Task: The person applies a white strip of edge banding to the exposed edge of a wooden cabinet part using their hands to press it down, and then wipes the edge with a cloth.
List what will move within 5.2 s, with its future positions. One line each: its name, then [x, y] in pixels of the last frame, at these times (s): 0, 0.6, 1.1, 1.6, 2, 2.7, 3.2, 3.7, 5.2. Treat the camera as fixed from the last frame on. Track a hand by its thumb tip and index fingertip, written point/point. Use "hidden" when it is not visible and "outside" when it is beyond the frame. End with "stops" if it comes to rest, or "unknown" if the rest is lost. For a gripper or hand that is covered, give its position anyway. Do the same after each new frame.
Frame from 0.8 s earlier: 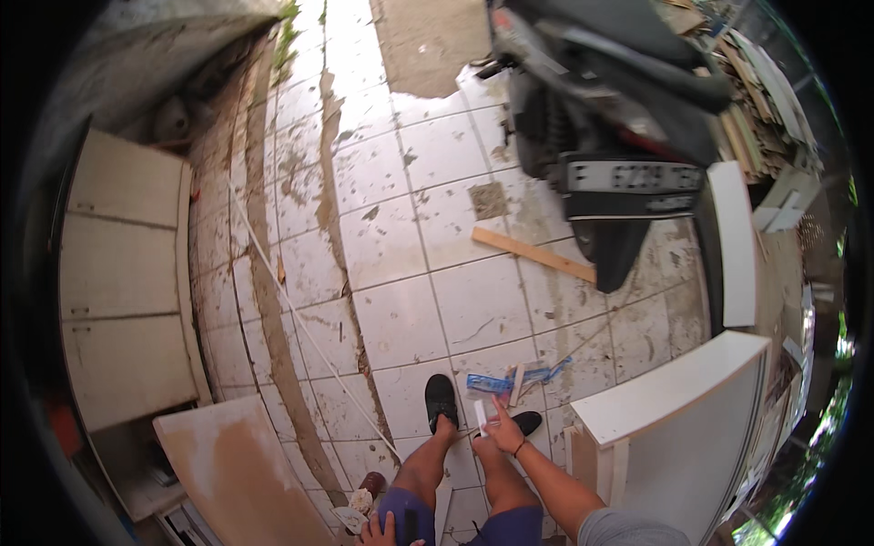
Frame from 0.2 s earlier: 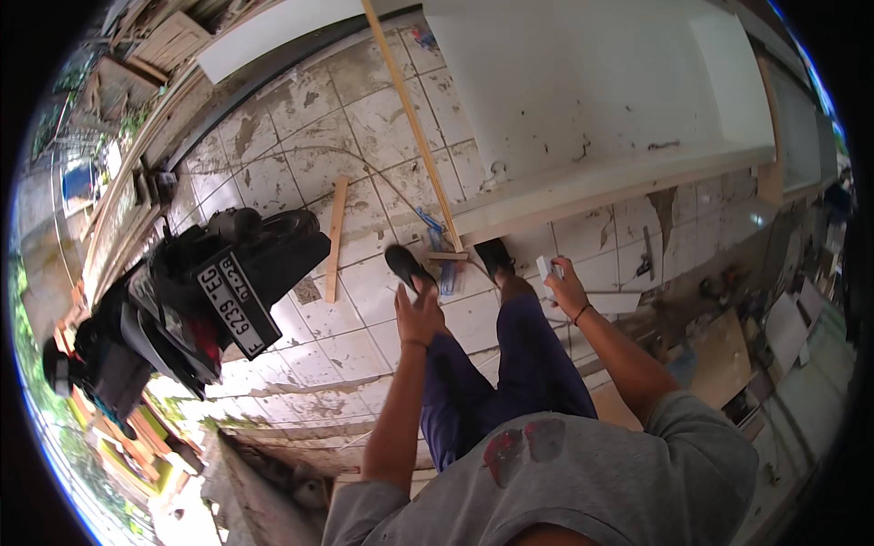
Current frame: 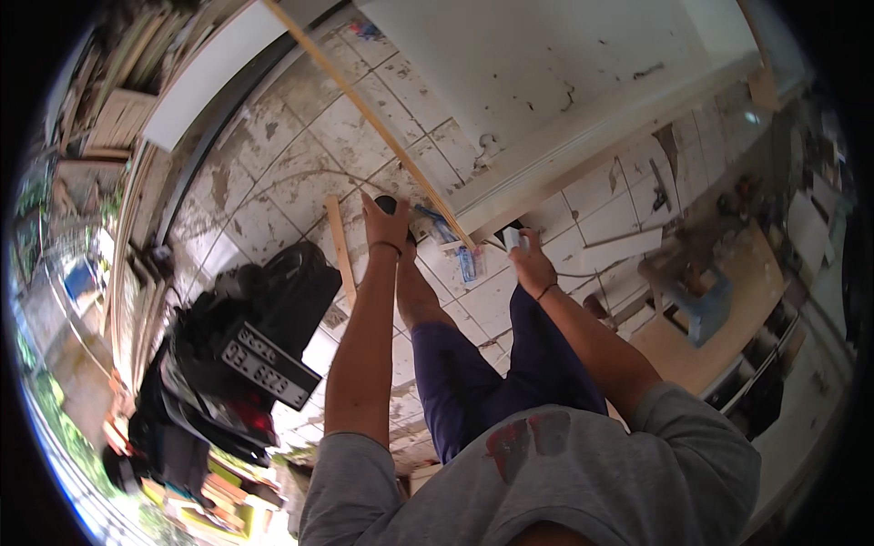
small white folded wiping pad: [513, 239] [487, 225] [459, 240] [541, 180] [499, 200] [598, 141] [655, 109] [524, 188] [677, 94]
left hand: [409, 198]/[360, 193] [459, 219]/[433, 207] [449, 215]/[438, 224] [449, 214]/[437, 222] [457, 220]/[446, 189] [492, 219]/[478, 194] [495, 201]/[474, 191] [494, 220]/[484, 192] [552, 171]/[519, 154]
right hand: [511, 249]/[522, 232] [477, 226]/[500, 222] [449, 244]/[470, 238] [532, 178]/[549, 184] [489, 202]/[510, 202] [592, 139]/[605, 146] [649, 105]/[656, 114] [519, 185]/[538, 186] [671, 89]/[684, 94]

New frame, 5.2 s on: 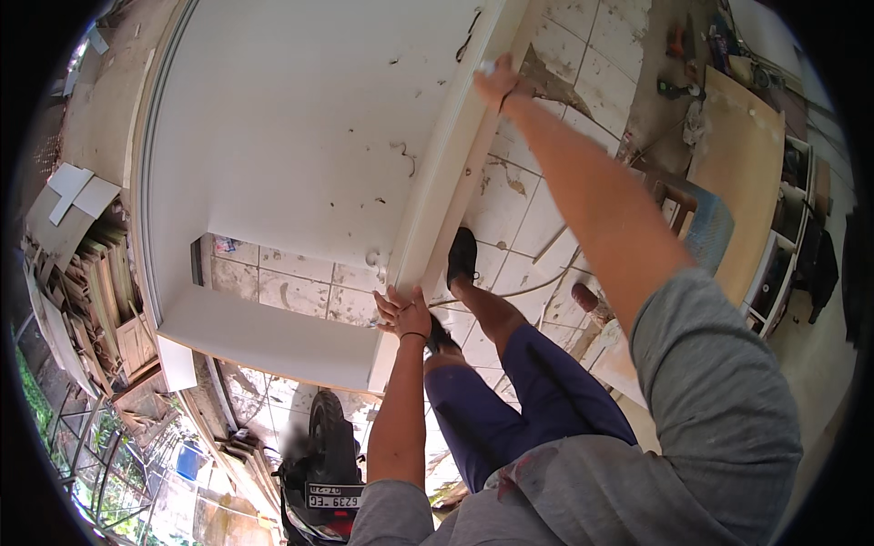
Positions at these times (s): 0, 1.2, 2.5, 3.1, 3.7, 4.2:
small white folded wiping pad: [488, 67] outside outside outside stops
left hand: [417, 285]/[384, 285] [455, 186]/[416, 193] [493, 80]/[445, 84] [490, 66]/[446, 69] [491, 60]/[444, 72] [498, 65]/[438, 75]
right hand: [472, 75]/[499, 52] outside outside outside outside outside

